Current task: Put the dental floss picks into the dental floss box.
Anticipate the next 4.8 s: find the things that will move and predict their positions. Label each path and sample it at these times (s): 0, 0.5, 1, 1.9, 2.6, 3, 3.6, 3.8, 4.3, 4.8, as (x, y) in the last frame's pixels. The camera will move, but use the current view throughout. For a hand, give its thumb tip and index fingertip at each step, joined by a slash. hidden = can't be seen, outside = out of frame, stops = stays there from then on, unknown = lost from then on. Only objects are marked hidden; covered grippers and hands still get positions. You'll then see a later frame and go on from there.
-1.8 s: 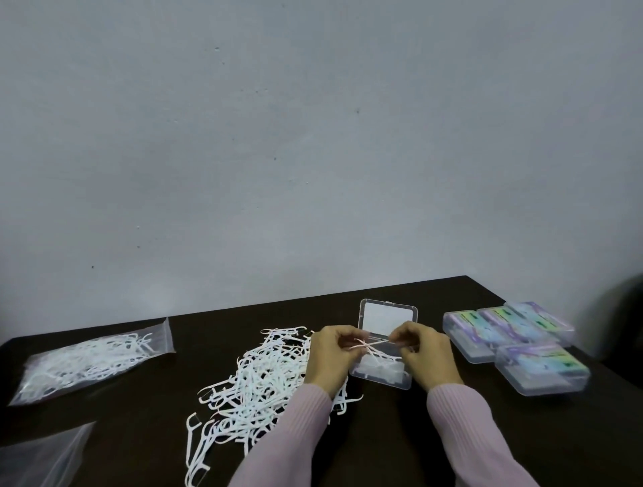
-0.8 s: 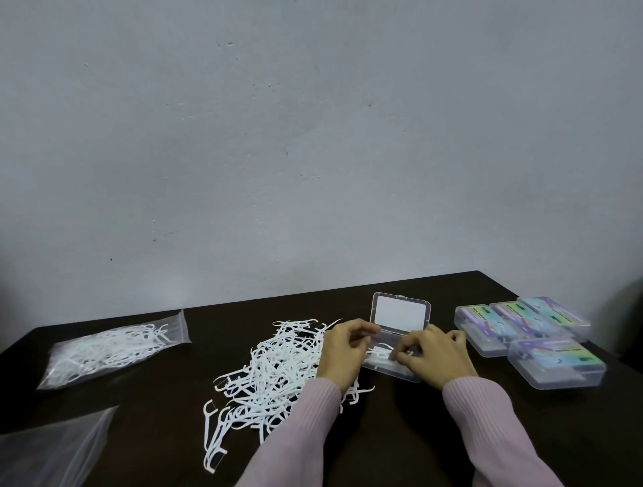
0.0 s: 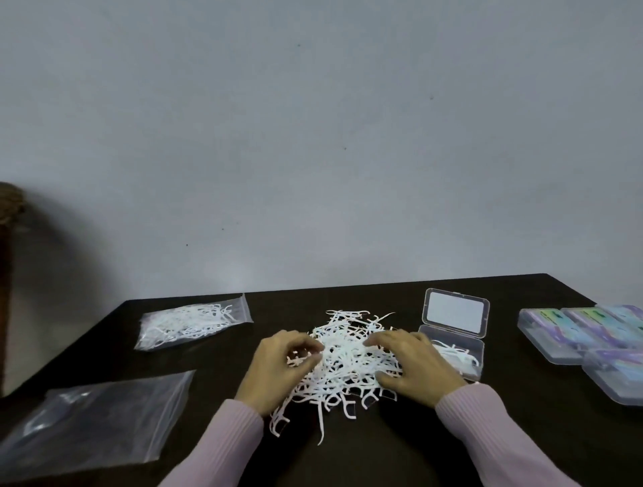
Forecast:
small bunch of white floss picks: hidden hidden (329, 353) (369, 281) (425, 309) (410, 305) (441, 334) (444, 334) (430, 319) (433, 328)
small bunch of white floss picks: hidden hidden (368, 344) (449, 311) (457, 342) (458, 350) (469, 349) (470, 341) (459, 342) (454, 354)
left hand: (324, 353)/(327, 347) (338, 372)/(337, 354) (325, 356)/(329, 345) (368, 285)/(363, 277) (426, 313)/(420, 308) (410, 303)/(403, 300) (436, 325)/(441, 318) (440, 324)/(445, 316) (424, 310)/(428, 302) (428, 318)/(427, 306)
right hand: (367, 366)/(358, 333) (360, 358)/(353, 345) (372, 346)/(366, 339) (450, 310)/(453, 295) (458, 336)/(450, 323) (459, 348)/(451, 340) (475, 343)/(471, 335) (487, 330)/(480, 322) (471, 334)/(466, 323) (459, 340)/(450, 334)

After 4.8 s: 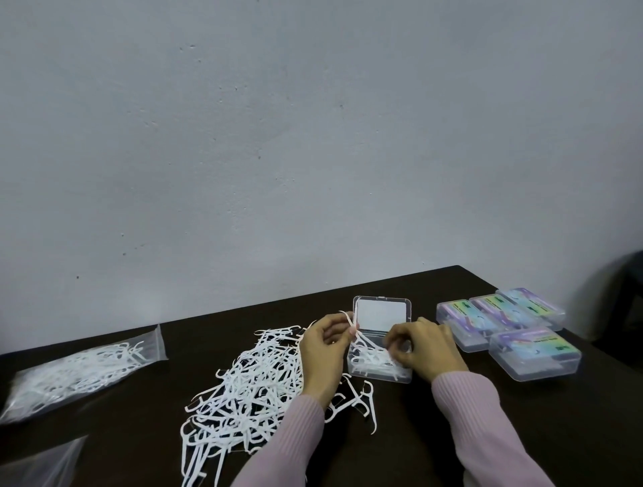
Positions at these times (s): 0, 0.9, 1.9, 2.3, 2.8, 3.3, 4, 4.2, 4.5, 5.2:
small bunch of white floss picks: (362, 336) (372, 354) hidden hidden hidden hidden hidden hidden hidden hidden
left hand: (356, 327)/(354, 314) (360, 340)/(374, 333) (364, 340)/(366, 345) (340, 348)/(351, 348) (247, 394)/(248, 380) (246, 395)/(239, 373) (250, 377)/(221, 376) (248, 382)/(233, 373) (243, 384)/(233, 376) (252, 375)/(243, 376)
right hand: (387, 344)/(379, 339) (391, 345)/(383, 344) (377, 348)/(377, 345) (354, 348)/(351, 346) (307, 386)/(299, 351) (297, 391)/(291, 375) (276, 409)/(287, 368) (277, 399)/(280, 375) (292, 393)/(290, 379) (283, 384)/(285, 377)

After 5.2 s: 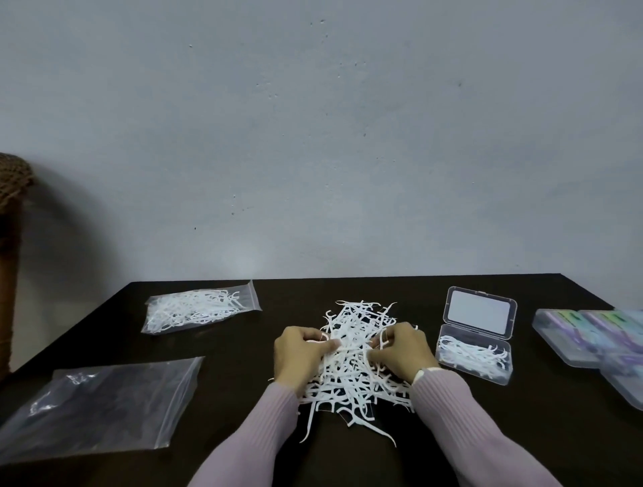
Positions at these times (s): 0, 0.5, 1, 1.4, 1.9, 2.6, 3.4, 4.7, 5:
tangled bunch of white floss picks: (334, 341) (329, 320) (351, 308) (407, 307) (436, 304) (420, 304) (422, 306) (438, 301) (438, 303)
small bunch of white floss picks: (375, 346) (391, 337) (417, 334) (474, 330) (494, 333) (490, 343) (479, 352) (489, 335) (478, 349)
left hand: (340, 339)/(330, 338) (332, 319)/(326, 321) (347, 311)/(348, 307) (403, 307)/(404, 302) (437, 306)/(436, 302) (418, 303)/(417, 298) (421, 303)/(415, 299) (439, 300)/(435, 298) (437, 300)/(436, 299)
right hand: (368, 354)/(369, 348) (382, 341)/(383, 335) (409, 335)/(407, 329) (471, 335)/(465, 325) (491, 333)/(490, 327) (490, 325)/(490, 316) (487, 337)/(481, 321) (492, 329)/(490, 322) (472, 343)/(476, 338)

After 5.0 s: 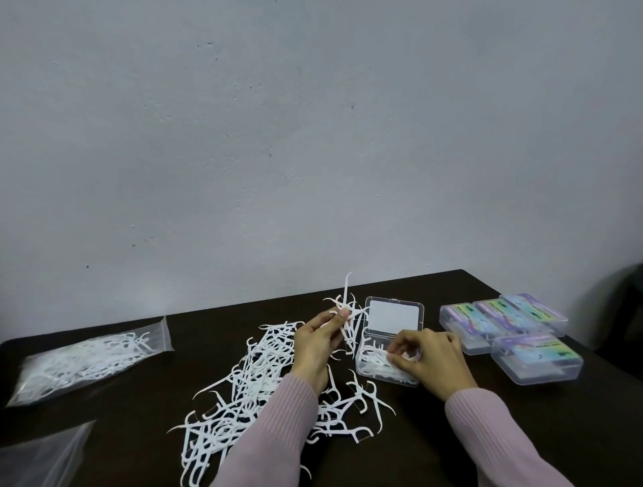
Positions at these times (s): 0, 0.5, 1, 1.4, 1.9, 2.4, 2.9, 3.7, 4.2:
tangled bunch of white floss picks: (350, 315) (346, 313) (343, 313) (362, 309) (398, 330) (402, 349) (401, 350) (401, 356) (402, 361)
left hand: (349, 313)/(347, 311) (344, 310)/(342, 308) (342, 311)/(338, 310) (364, 308)/(361, 305) (397, 330)/(392, 321) (409, 358)/(398, 326) (393, 348)/(395, 322) (384, 335)/(401, 324) (375, 317)/(399, 304)
right hand: (384, 349)/(386, 344) (381, 331)/(384, 330) (370, 310)/(374, 316) (388, 334)/(394, 331) (415, 330)/(410, 311) (415, 338)/(410, 328) (407, 342)/(415, 343) (420, 348)/(422, 346) (425, 318)/(427, 301)

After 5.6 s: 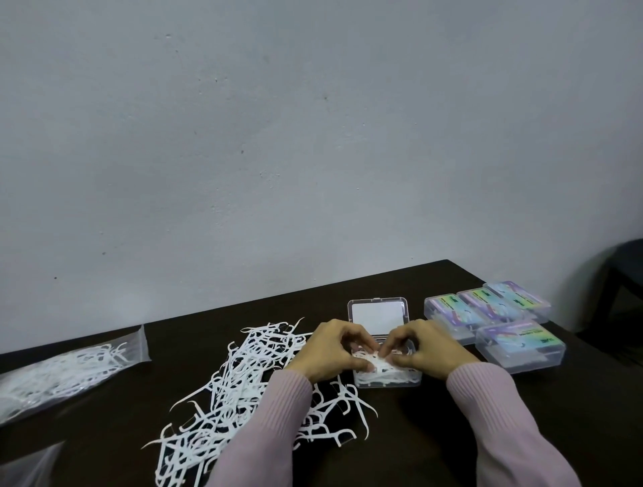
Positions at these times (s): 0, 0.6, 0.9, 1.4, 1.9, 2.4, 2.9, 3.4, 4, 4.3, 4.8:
small bunch of white floss picks: hidden hidden hidden hidden hidden (240, 413) (244, 391) (291, 350) (359, 340) (383, 344) hidden
small bunch of white floss picks: hidden hidden hidden hidden hidden (299, 396) (334, 375) (370, 342) (387, 350) (397, 354) hidden
left hand: (378, 368)/(381, 349) (334, 357)/(345, 343) (262, 406)/(271, 387) (229, 469)/(231, 411) (242, 431)/(236, 398) (250, 410)/(232, 409) (240, 391)/(236, 396) (287, 349)/(289, 349) (357, 333)/(354, 334) (380, 341)/(376, 338) (369, 341)/(368, 324)
right hand: (384, 358)/(377, 355) (351, 355)/(345, 357) (323, 392)/(330, 380) (274, 431)/(270, 397) (274, 402)/(273, 387) (300, 393)/(297, 385) (333, 374)/(331, 362) (379, 339)/(374, 326) (382, 337)/(374, 328) (399, 330)/(393, 323) (419, 336)/(417, 319)

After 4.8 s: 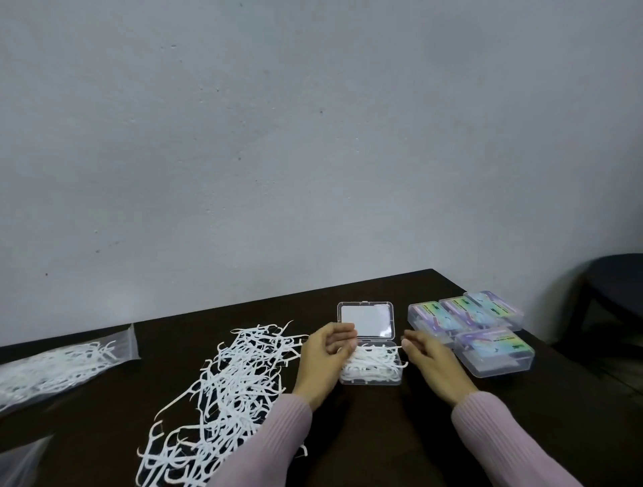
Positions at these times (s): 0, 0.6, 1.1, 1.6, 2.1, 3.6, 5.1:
a few white floss picks: hidden (391, 359) (397, 346) (409, 336) (378, 352) hidden hidden
left hand: (354, 343)/(354, 327) (351, 350)/(356, 341) (363, 354)/(368, 342) (368, 357)/(366, 356) (343, 342)/(353, 337) (354, 350)/(362, 344) (227, 442)/(225, 410)
right hand: (401, 340)/(400, 324) (396, 351)/(397, 347) (410, 331)/(414, 322) (423, 319)/(428, 309) (388, 339)/(394, 333) (380, 359)/(379, 350) (258, 420)/(251, 410)

